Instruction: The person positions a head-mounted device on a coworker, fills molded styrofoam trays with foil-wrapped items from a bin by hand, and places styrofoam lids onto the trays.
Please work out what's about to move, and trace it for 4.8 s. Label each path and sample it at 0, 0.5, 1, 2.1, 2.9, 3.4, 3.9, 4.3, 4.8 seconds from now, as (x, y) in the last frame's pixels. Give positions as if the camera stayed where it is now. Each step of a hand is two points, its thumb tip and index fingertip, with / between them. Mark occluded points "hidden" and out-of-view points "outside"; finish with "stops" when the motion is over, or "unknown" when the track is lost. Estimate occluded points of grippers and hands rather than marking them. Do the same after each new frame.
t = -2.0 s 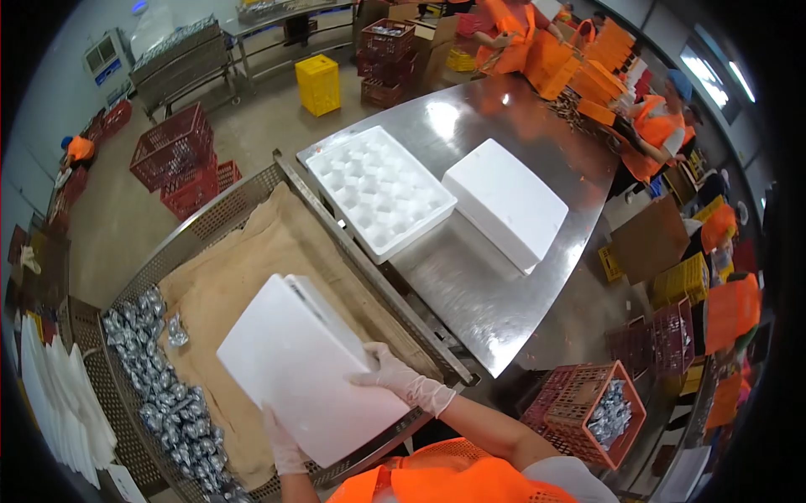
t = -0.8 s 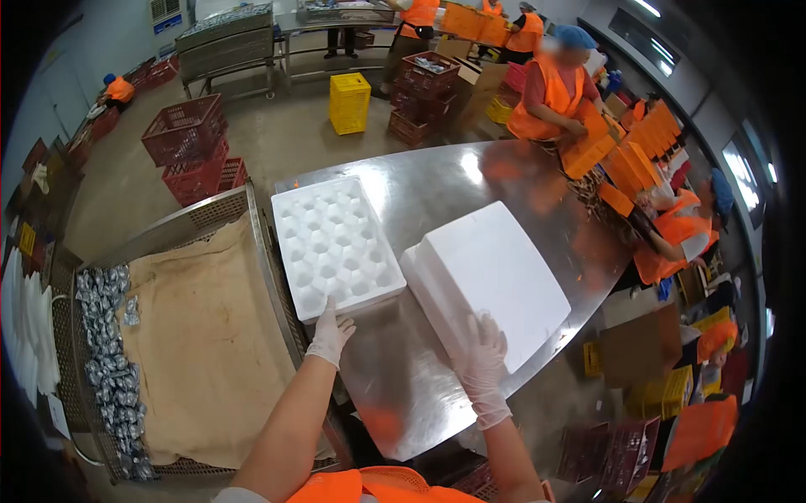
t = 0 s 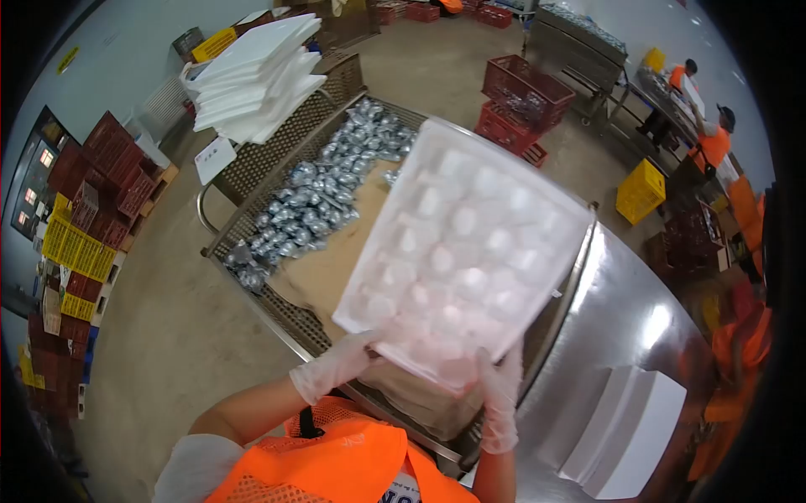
molded styrofoam tray: (460, 251) (416, 318) (353, 278) (359, 291) stops
foil-wrapped egg: hidden hidden hidden (301, 228) (343, 232) stops
foil-wrapped egg: (392, 177) (392, 177) (392, 177) (392, 177) (392, 177) (392, 177) (399, 171) (403, 208) (387, 248)
left hand: (382, 331)/(396, 333) (266, 239)/(266, 226) (281, 224)/(286, 204) (290, 224)/(298, 202) (341, 231)/(346, 220) (344, 237)/(345, 236) (339, 224)/(346, 217) (331, 211)/(353, 198) (341, 207)/(351, 190)
right hand: (484, 352)/(510, 326) (424, 358)/(428, 353) (351, 267)/(367, 247) (359, 247)/(374, 242) (366, 242)/(370, 241) (371, 247)/(370, 244) (397, 167)/(412, 173) (395, 206)/(408, 200) (388, 252)/(389, 244)

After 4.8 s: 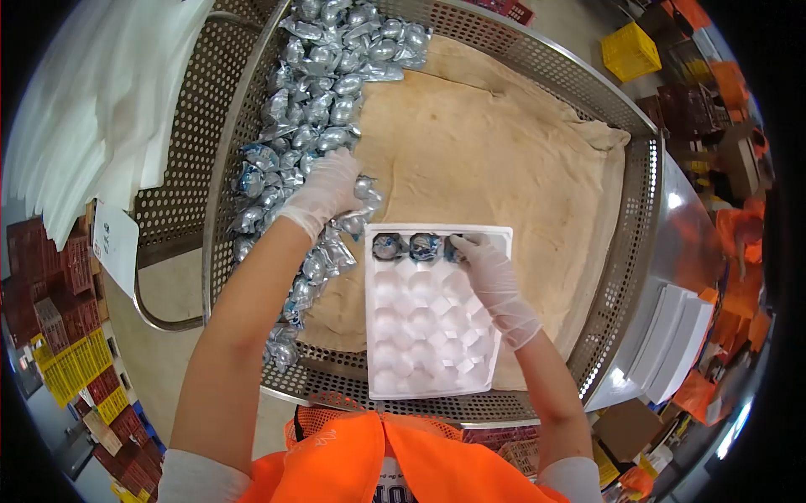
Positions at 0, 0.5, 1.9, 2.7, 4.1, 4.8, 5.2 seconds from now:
foil-wrapped egg: hidden (344, 203) (486, 247) stops
foil-wrapped egg: hidden (278, 278) (395, 291) (388, 283) stops
foil-wrapped egg: hidden hidden hidden (343, 206) (422, 282) stops
foil-wrapped egg: hidden hidden hidden hidden (419, 356) (449, 283) (454, 285)
foil-wrapped egg: hidden hidden hidden hidden (381, 338) (397, 330) (391, 320)
left hand: (351, 200)/(351, 162) (287, 288)/(279, 259) (386, 296)/(395, 285) (279, 232)/(288, 194) (377, 352)/(369, 313) (396, 343)/(392, 309) (389, 332)/(391, 309)
right hand: (461, 255)/(457, 241) (343, 222)/(341, 209) (492, 253)/(493, 251) (350, 211)/(349, 194) (416, 368)/(424, 341) (454, 299)/(453, 275) (464, 302)/(467, 276)

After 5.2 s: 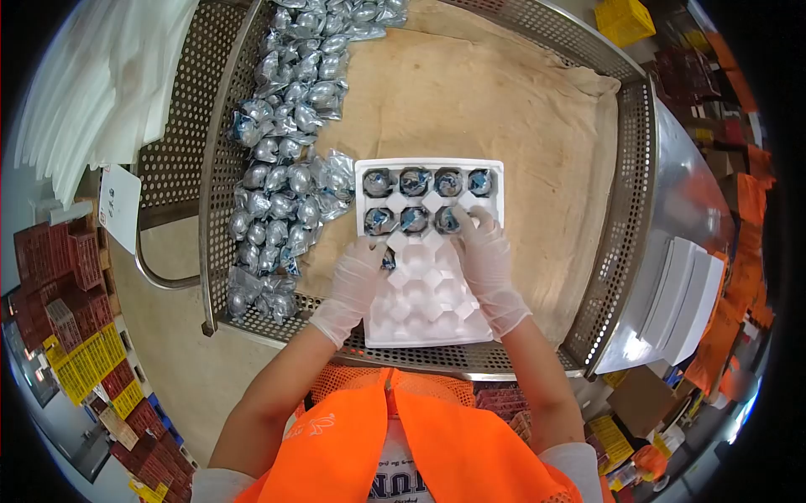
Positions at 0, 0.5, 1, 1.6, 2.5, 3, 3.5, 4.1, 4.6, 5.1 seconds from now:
foil-wrapped egg: hidden (335, 170) (456, 178) (481, 221) (482, 220) (480, 217) (482, 219) stops
foil-wrapped egg: hidden (305, 212) (320, 207) (377, 265) (418, 260) (415, 251) (416, 259) stops
foil-wrapped egg: hidden hidden hidden hidden hidden hidden hidden hidden (274, 225) (436, 273)
foil-wrapped egg: hidden hidden hidden hidden hidden hidden hidden (316, 150) (363, 163) (479, 260)
left hand: (384, 272)/(385, 247) (313, 236)/(316, 219) (290, 212)/(297, 179) (377, 281)/(378, 238) (408, 270)/(412, 249) (418, 266)/(418, 259) (409, 279)/(404, 254) (307, 188)/(316, 165) (284, 248)/(270, 192) (442, 294)/(439, 252)
right hand: (458, 234)/(458, 205) (331, 194)/(329, 189) (467, 194)/(470, 160) (486, 227)/(481, 218) (490, 222)/(487, 209) (479, 227)/(479, 221) (461, 218)/(460, 215) (325, 138)/(328, 131) (369, 171)/(372, 145) (489, 266)/(491, 250)

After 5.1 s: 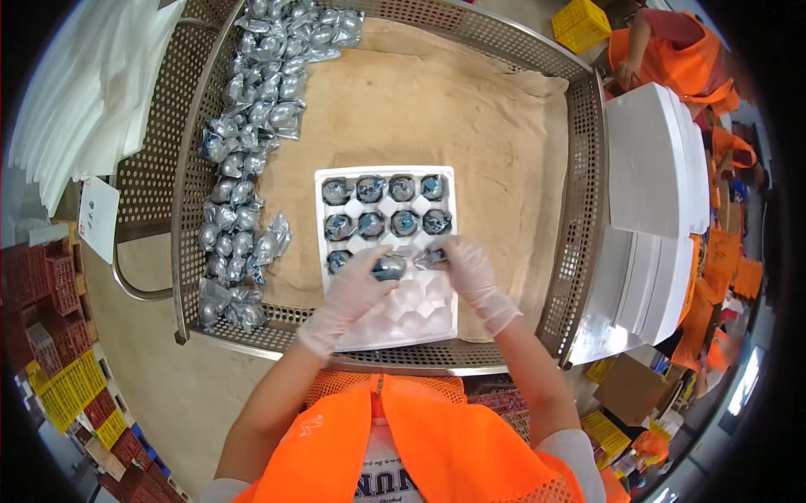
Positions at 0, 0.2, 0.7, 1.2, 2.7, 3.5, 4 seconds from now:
foil-wrapped egg: (388, 267) (411, 261) (409, 261) stops
left hand: (397, 287)/(391, 249) (410, 280)/(413, 250) (407, 277)/(411, 259) (405, 264)/(407, 258) (355, 309)/(346, 289) (356, 314)/(356, 297) (347, 305)/(345, 293)
right hand: (443, 262)/(444, 246) (438, 265)/(434, 257) (442, 258)/(440, 256) (440, 258)/(439, 257) (433, 296)/(441, 281) (395, 278)/(397, 266) (372, 270)/(372, 268)

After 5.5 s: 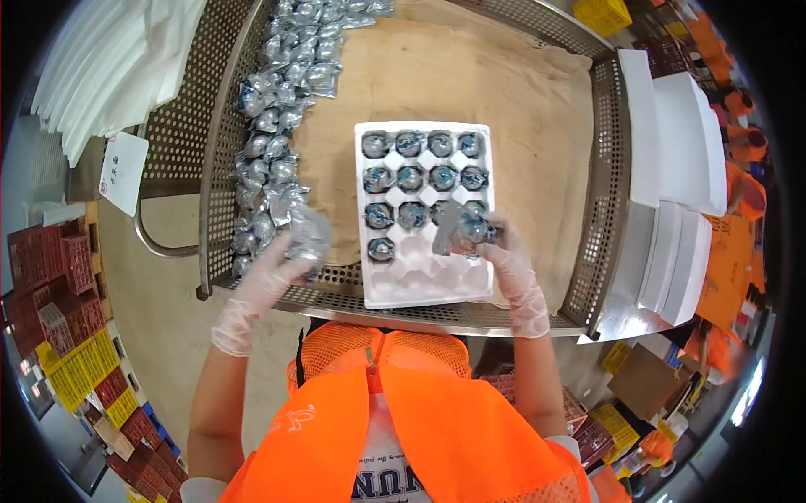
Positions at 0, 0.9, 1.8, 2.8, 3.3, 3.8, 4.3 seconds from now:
foil-wrapped egg: (467, 230) (444, 247) hidden (445, 248) stops
foil-wrapped egg: (306, 235) (410, 262) hidden (415, 248) stops
foil-wrapped egg: hidden (328, 248) (324, 250) (444, 280) stops
foil-wrapped egg: hidden hidden hidden (314, 234) (389, 271) (406, 269) (393, 282)
left hand: (310, 258)/(308, 236) (419, 277)/(409, 247) (305, 259)/(306, 222) (323, 245)/(310, 214) (384, 289)/(372, 247) (401, 279)/(394, 248) (385, 285)/(395, 275)
right hand: (471, 247)/(471, 211) (449, 250)/(452, 235) (403, 245)/(408, 242) (446, 289)/(449, 280) (449, 288)/(442, 281) (449, 295)/(444, 286) (439, 292)/(436, 288)

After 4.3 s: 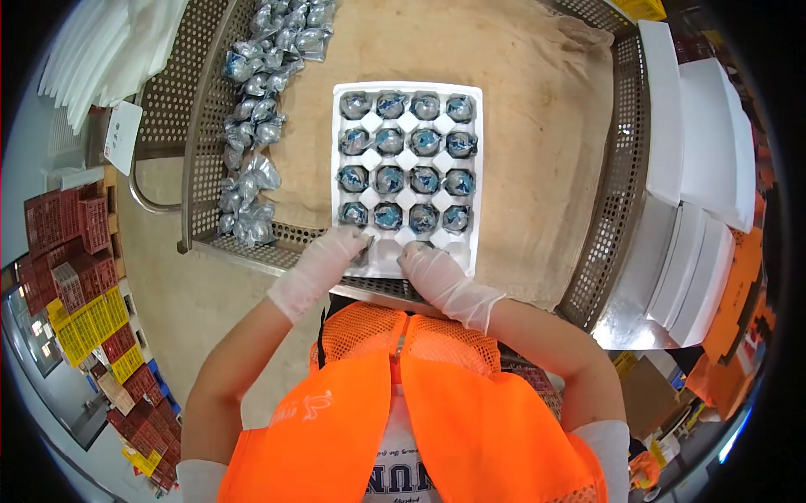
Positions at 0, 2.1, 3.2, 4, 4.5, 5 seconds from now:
foil-wrapped egg: hidden hidden (302, 156) (302, 156) (409, 215) (516, 282)

